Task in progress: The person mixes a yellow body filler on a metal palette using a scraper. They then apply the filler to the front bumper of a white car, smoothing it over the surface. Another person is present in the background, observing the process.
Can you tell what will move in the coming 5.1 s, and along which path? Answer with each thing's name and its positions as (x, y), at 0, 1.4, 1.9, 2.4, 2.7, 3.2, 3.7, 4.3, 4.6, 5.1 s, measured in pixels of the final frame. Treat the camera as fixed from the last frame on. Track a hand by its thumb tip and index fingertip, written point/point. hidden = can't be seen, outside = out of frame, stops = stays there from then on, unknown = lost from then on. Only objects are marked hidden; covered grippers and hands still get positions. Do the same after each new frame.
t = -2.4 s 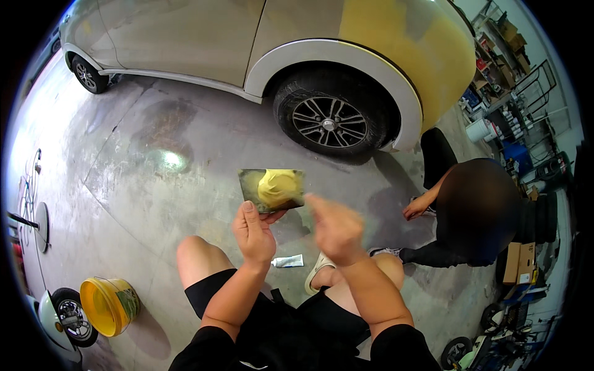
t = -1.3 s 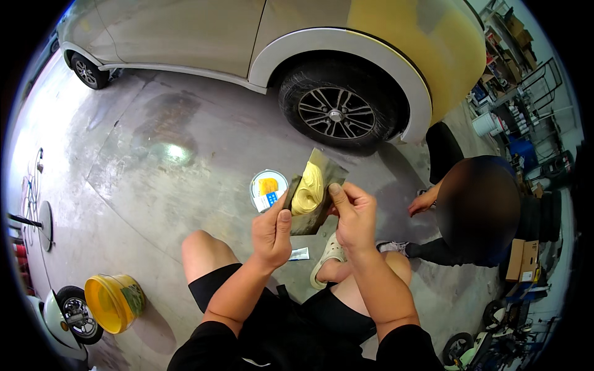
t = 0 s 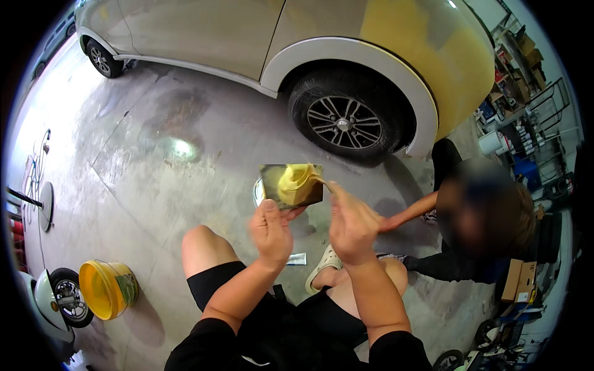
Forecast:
metal mixing palette: (291, 185) (321, 218) (281, 189) (283, 187) (285, 184) (279, 197) (297, 195) (299, 206) (282, 180) (291, 186)
flat metal scraper: (317, 178) (348, 180) (330, 191) (316, 188) (304, 186) (313, 209) (316, 200) (341, 185) (334, 174) (312, 183)
lump of yellow body filler: (295, 184) (342, 175) (289, 185) (288, 184) (292, 182) (279, 198) (306, 193) (321, 184) (287, 175) (294, 184)
left hand: (265, 201)/(287, 196) (303, 214)/(307, 190) (250, 192)/(266, 191) (257, 199)/(277, 196) (260, 198)/(279, 195) (237, 190)/(253, 197) (276, 207)/(280, 184) (263, 195)/(277, 199) (249, 192)/(271, 189) (264, 200)/(284, 197)
right hand: (333, 210)/(327, 190) (372, 177)/(364, 190) (339, 202)/(336, 195) (323, 214)/(319, 195) (321, 211)/(316, 192) (334, 210)/(332, 200) (333, 194)/(327, 202) (353, 199)/(348, 195) (335, 206)/(330, 187) (329, 212)/(322, 192)

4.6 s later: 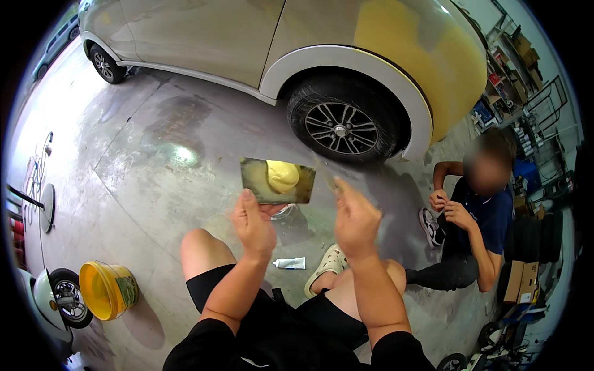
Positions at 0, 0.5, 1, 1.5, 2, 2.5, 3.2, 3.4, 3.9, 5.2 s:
metal mixing palette: (278, 181) (286, 187) (267, 202) (242, 179) (116, 136) hidden hidden hidden hidden outside
flat metal scraper: (327, 174) (305, 183) (293, 199) (284, 142) (234, 65) hidden hidden hidden outside outside
lump of yellow body filler: (282, 176) (289, 185) (264, 200) (241, 179) (118, 132) hidden hidden hidden hidden outside
left hand: (246, 193)/(267, 190) (260, 200)/(280, 198) (229, 195)/(246, 197) (201, 183)/(219, 176) (86, 174)/(109, 146) unknown
right hand: (329, 206)/(323, 187) (322, 211)/(315, 191) (314, 213)/(304, 197) (304, 142)/(300, 148) (237, 41)/(233, 58) unknown

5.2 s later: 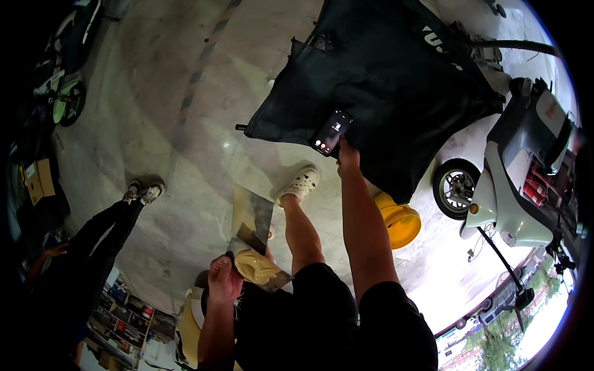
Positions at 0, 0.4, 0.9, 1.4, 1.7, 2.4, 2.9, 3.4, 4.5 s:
metal mixing palette: (259, 267) (252, 274) (249, 275) (248, 276) (242, 284) (251, 290) (276, 307) (255, 314) (196, 309)
flat metal scraper: (251, 217) (241, 227) (237, 229) (234, 233) (228, 245) (236, 258) (254, 286) (238, 297) (195, 303)
lump of yellow body filler: (256, 267) (249, 274) (247, 275) (246, 275) (239, 284) (250, 291) (275, 308) (255, 315) (197, 310)
black folding chair: (381, 93) (381, 93) (381, 93) (381, 93) (378, 88) (306, 116) (266, 177) (212, 198) (148, 217)
black smartphone: (332, 133) (332, 133) (332, 133) (332, 133) (332, 133) (280, 128) (258, 190) (226, 206) (174, 225)
left hand: (224, 259)/(236, 261) (219, 267)/(229, 265) (218, 269)/(228, 270) (219, 272)/(229, 270) (217, 280)/(227, 277) (232, 288)/(243, 287) (263, 314)/(267, 307) (250, 319)/(251, 314) (203, 320)/(201, 309)
right hand: (342, 136)/(339, 142) (327, 141)/(334, 137) (337, 132)/(344, 135) (337, 126)/(360, 138) (405, 163)/(428, 163) (331, 189)/(336, 190) (318, 234)/(324, 234) (283, 238)/(288, 233) (193, 223)/(193, 218)

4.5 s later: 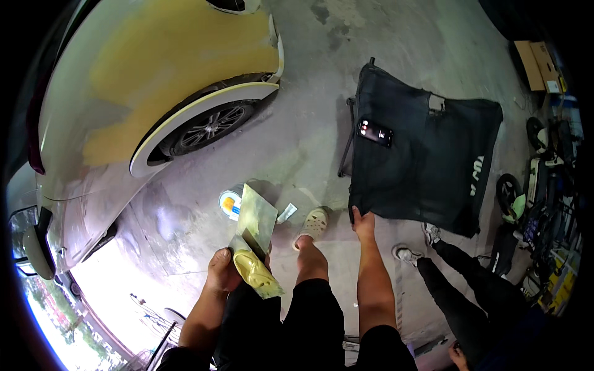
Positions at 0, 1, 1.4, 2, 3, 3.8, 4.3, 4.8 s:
metal mixing palette: (256, 270) (297, 165) (307, 139) (290, 126) (273, 119) (303, 129) stops
flat metal scraper: (256, 218) (310, 119) (323, 103) (318, 112) (314, 133) (315, 124) (344, 104) (320, 121)
lump of yellow body filler: (253, 270) (294, 163) (306, 140) (288, 127) (272, 119) (308, 124) (340, 102) (309, 125)
black folding chair: (422, 150) (428, 133) stops
black smartphone: (375, 133) (391, 133) stops
left hand: (223, 250)/(244, 246) (270, 145)/(282, 151) (285, 126)/(298, 130) (263, 120)/(276, 118) (243, 129)/(254, 113) (294, 136)/(297, 121) (284, 128)/(295, 125) (287, 124)/(294, 120)
right hand: (353, 206)/(357, 206) (369, 164)/(361, 167) (334, 111)/(327, 106) (326, 125)/(318, 120) (327, 133)/(320, 132) (323, 124)/(318, 126) (358, 110)/(351, 108) (329, 132)/(326, 125)

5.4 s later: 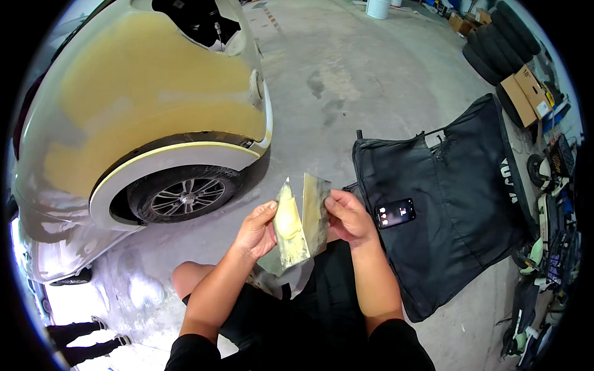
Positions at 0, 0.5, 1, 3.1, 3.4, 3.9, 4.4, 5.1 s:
metal mixing palette: (291, 224) (279, 207) (268, 202) (261, 188) (266, 194) (294, 216) (277, 204) (270, 182)
flat metal scraper: (316, 213) (324, 185) (320, 213) (307, 206) (295, 207) (320, 170) (294, 186) (286, 191)
lump of yellow body filler: (288, 218) (276, 203) (263, 193) (263, 187) (275, 194) (312, 167) (281, 197) (279, 175)
left hand: (270, 201)/(281, 201) (248, 197)/(261, 196) (245, 189)/(259, 185) (228, 193)/(237, 174) (241, 209)/(239, 180) (268, 208)/(279, 193) (250, 194)/(261, 191) (248, 197)/(266, 187)
right hand: (328, 201)/(316, 203) (341, 194)/(330, 185) (336, 209)/(327, 210) (327, 208)/(318, 204) (310, 205)/(302, 208) (340, 170)/(331, 171) (307, 204)/(317, 210) (302, 211)/(297, 193)

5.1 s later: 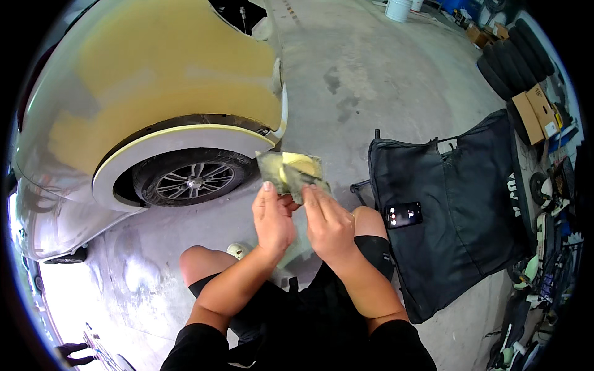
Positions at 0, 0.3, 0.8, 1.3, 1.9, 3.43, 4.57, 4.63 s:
metal mixing palette: (289, 172) (287, 173) (295, 189) (286, 180) (319, 201) (307, 190) (330, 208) (328, 206)
flat metal scraper: (304, 182) (299, 189) (323, 196) (319, 197) (371, 158) (334, 188) (385, 170) (383, 170)
lump of yellow body filler: (298, 166) (294, 168) (295, 191) (295, 180) (370, 154) (308, 188) (388, 167) (385, 166)
left hand: (265, 186)/(283, 177) (263, 183)/(283, 176) (258, 180)/(276, 178) (256, 190)/(264, 166) (289, 187)/(304, 189) (269, 177)/(286, 177) (306, 199)/(320, 196) (299, 191)/(314, 195)
right hand: (319, 203)/(316, 185) (327, 201)/(322, 184) (339, 204)/(344, 205) (338, 194)/(331, 200) (391, 167)/(384, 157) (345, 204)/(346, 206) (390, 178)/(383, 185) (403, 178)/(394, 179)

